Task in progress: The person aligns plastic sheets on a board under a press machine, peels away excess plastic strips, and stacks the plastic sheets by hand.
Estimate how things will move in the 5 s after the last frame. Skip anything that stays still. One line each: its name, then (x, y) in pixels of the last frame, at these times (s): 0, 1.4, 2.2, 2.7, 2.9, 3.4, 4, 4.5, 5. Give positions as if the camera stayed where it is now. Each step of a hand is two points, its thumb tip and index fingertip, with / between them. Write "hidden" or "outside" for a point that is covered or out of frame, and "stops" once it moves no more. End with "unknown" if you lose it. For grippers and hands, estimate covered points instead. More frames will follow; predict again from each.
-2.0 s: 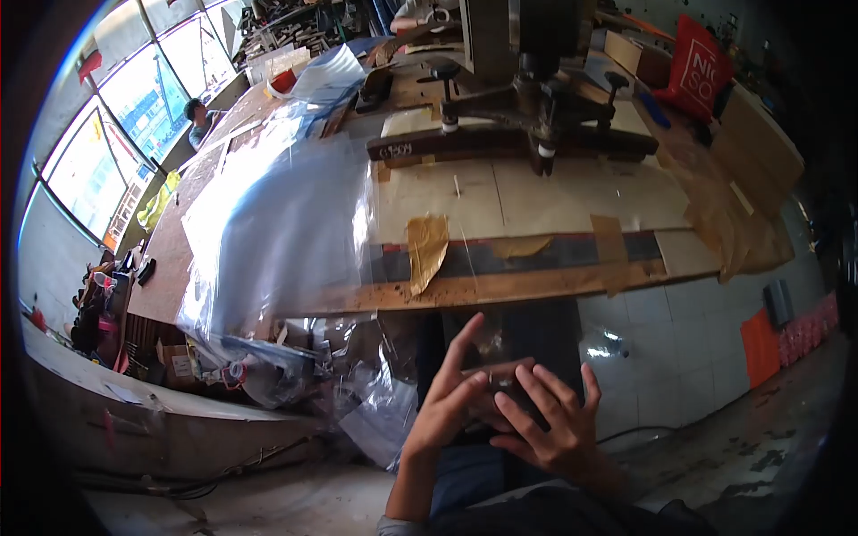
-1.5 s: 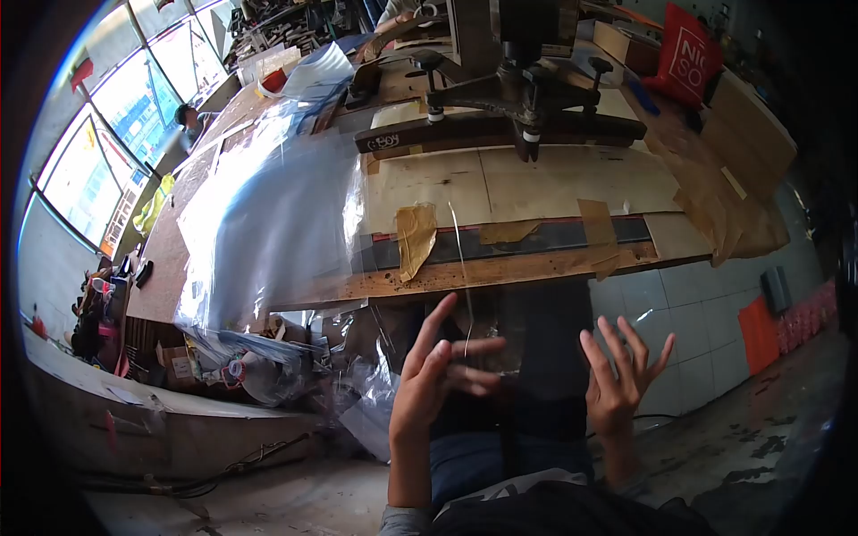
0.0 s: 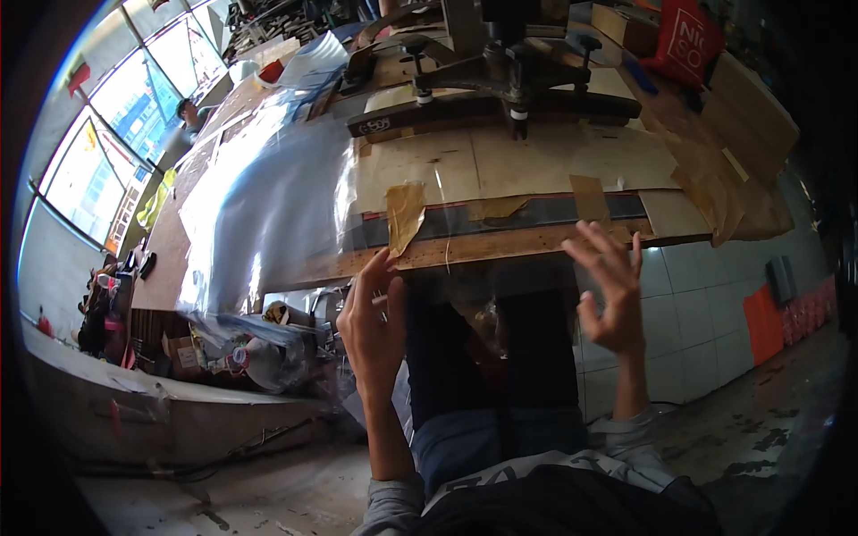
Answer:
clear plastic sheet: (496, 275) (519, 251) (521, 244) (521, 237) (519, 238) (520, 236) (515, 239) (506, 241) (507, 242)
left hand: (392, 276)/(383, 247) (500, 277)/(483, 222) (501, 276)/(484, 222) (503, 274)/(484, 220) (501, 274)/(482, 219) (500, 274)/(484, 223) (478, 263)/(474, 241) (439, 268)/(446, 249) (440, 268)/(448, 247)
right hand: (587, 294)/(569, 247) (581, 254)/(571, 232) (582, 257)/(574, 231) (581, 256)/(576, 233) (583, 254)/(577, 231) (566, 286)/(582, 237) (562, 264)/(575, 225) (574, 241)/(572, 228) (576, 240)/(572, 229)

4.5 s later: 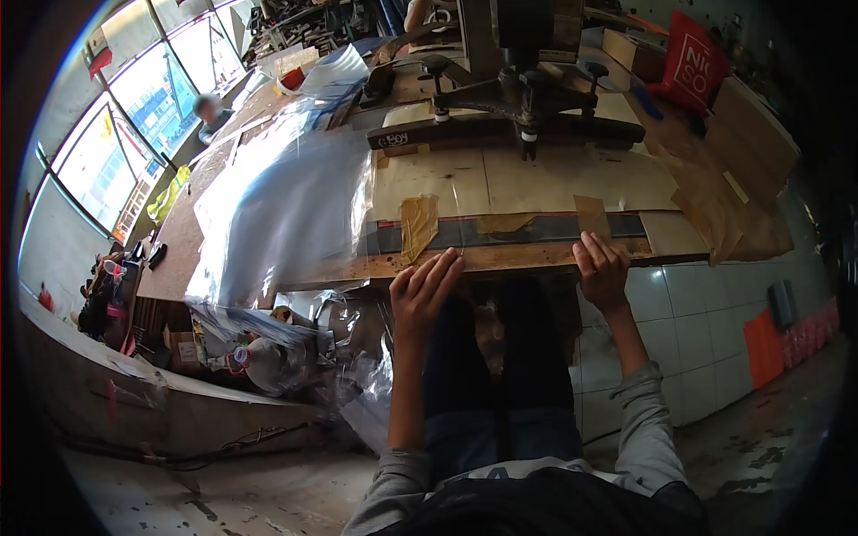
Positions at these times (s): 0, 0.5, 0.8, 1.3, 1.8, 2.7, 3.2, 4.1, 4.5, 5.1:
clear plastic sheet: (512, 255) (512, 255) (513, 255) (513, 255) (512, 255) (511, 251) (524, 299) (517, 195) stops
left hand: (448, 277)/(455, 259) (449, 277)/(457, 257) (447, 275)/(456, 257) (447, 275)/(456, 258) (448, 276)/(457, 257) (450, 283)/(461, 257) (433, 359)/(460, 286) (437, 187)/(450, 175) (430, 190)/(446, 178) (453, 199)/(447, 157)
right hand: (576, 257)/(574, 244) (578, 257)/(575, 245) (577, 258)/(576, 246) (576, 258)/(576, 245) (576, 261)/(575, 245) (586, 267)/(580, 243) (649, 364)/(620, 308) (580, 182)/(575, 155) (593, 182)/(593, 177) (563, 181)/(572, 155)

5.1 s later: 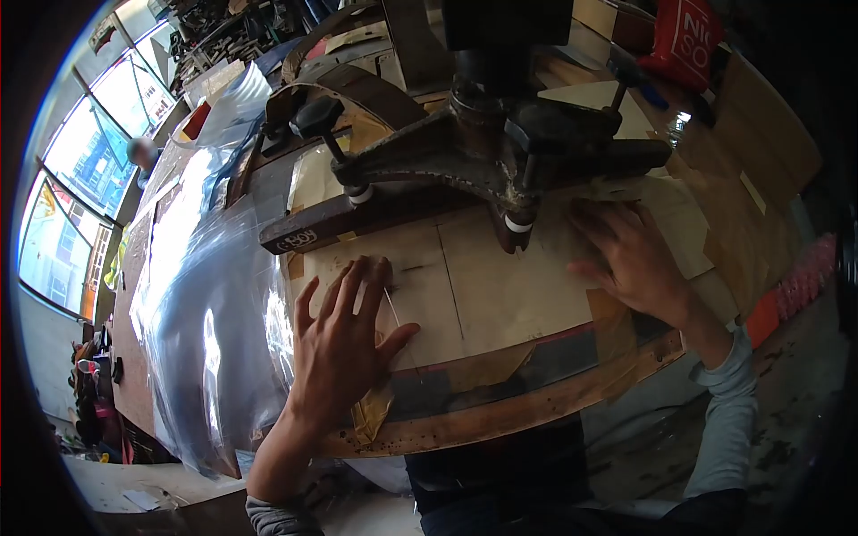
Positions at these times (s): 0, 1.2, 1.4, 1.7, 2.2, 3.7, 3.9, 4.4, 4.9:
clear plastic sheet: (503, 315) (492, 319) (491, 318) (498, 313) (497, 313) (487, 306) (487, 308) (501, 311) (499, 308)
left hand: (405, 329)/(381, 263) (380, 297)/(371, 254) (379, 294)/(370, 251) (376, 288)/(370, 247) (381, 284)/(368, 245) (390, 298)/(370, 252) stops
right hand: (570, 270)/(581, 217) (594, 240)/(596, 206) (596, 236)/(594, 204) (596, 237)/(593, 203) (597, 226)/(596, 205) (595, 233)/(593, 205) (593, 232)/(590, 206) (597, 235)/(597, 213) (598, 223)/(594, 204)

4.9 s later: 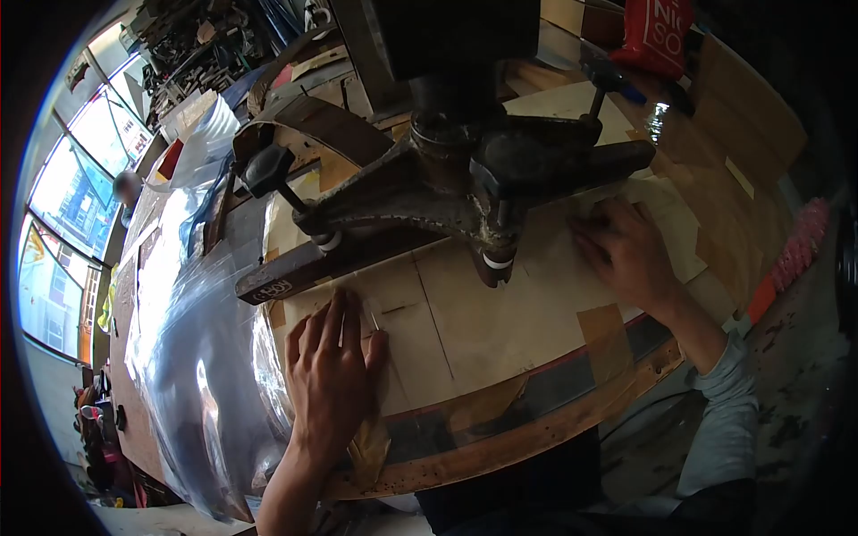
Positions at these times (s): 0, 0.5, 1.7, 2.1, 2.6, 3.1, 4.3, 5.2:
clear plastic sheet: (485, 342) (486, 339) (481, 347) (478, 344) (476, 344) (476, 341) (483, 360) (505, 435)
left hand: (371, 335)/(349, 294) (377, 332)/(348, 293) (376, 334)/(347, 299) (379, 331)/(349, 301) (379, 332)/(351, 301) (381, 331)/(349, 299) (379, 332)/(356, 305) (447, 462)/(424, 440)
right hand: (582, 238)/(577, 219) (582, 236)/(574, 217) (583, 235)/(567, 212) (585, 233)/(572, 210) (584, 231)/(569, 207) (588, 230)/(573, 209) (588, 264)/(588, 242) (599, 422)/(592, 383)

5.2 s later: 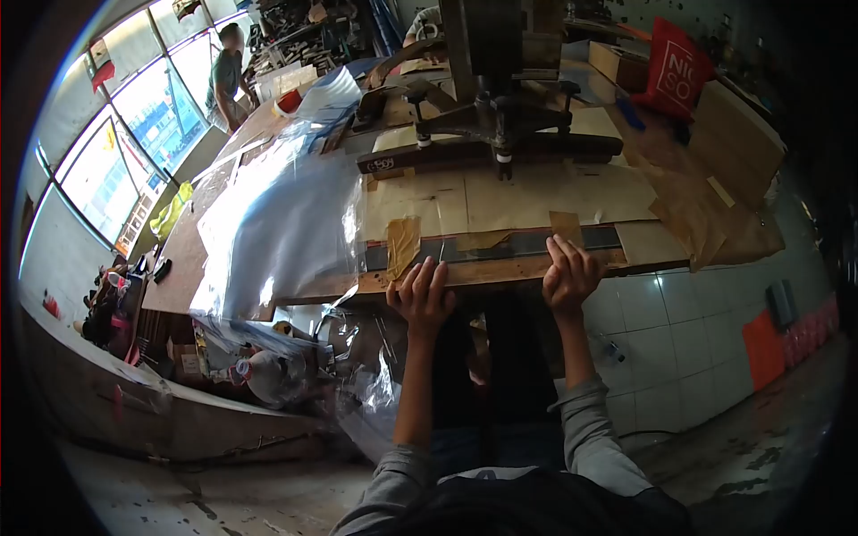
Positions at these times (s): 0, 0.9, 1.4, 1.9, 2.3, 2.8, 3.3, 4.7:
left hand: (451, 283)/(442, 261) (450, 289)/(443, 265) (448, 297)/(437, 289) (442, 299)/(434, 292) (448, 300)/(435, 295) (438, 304)/(431, 297) (439, 305)/(432, 298) (416, 271)/(414, 266)
right hand: (554, 263)/(552, 240) (539, 276)/(571, 270) (542, 278)/(571, 273) (541, 278)/(571, 272) (543, 278)/(571, 272) (545, 278)/(571, 272) (544, 278)/(571, 273) (567, 257)/(562, 243)

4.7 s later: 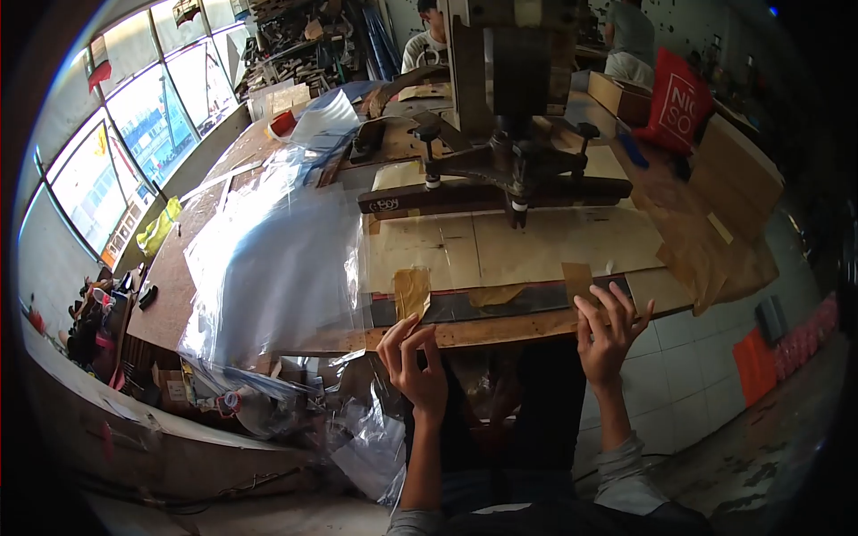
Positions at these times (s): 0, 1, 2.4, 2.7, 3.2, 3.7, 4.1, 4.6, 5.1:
clear plastic sheet: (503, 322) (499, 302) (476, 245) (469, 269) (451, 268) (294, 273) (274, 279) stops
left hand: (430, 332)/(428, 328) (419, 286)/(402, 266) (358, 216)/(352, 207) (355, 378)/(395, 329) (186, 474)/outside (216, 530)/outside (197, 290)/(200, 289) (224, 299)/(208, 294) (224, 298)/(209, 295)
right hand: (582, 312)/(578, 300) (587, 277)/(594, 248) (591, 223)/(595, 194) (580, 243)/(580, 221) (566, 232)/(564, 210) (356, 174)/(354, 168) (352, 256)/(378, 224) (304, 253)/(348, 204) (306, 253)/(330, 243)

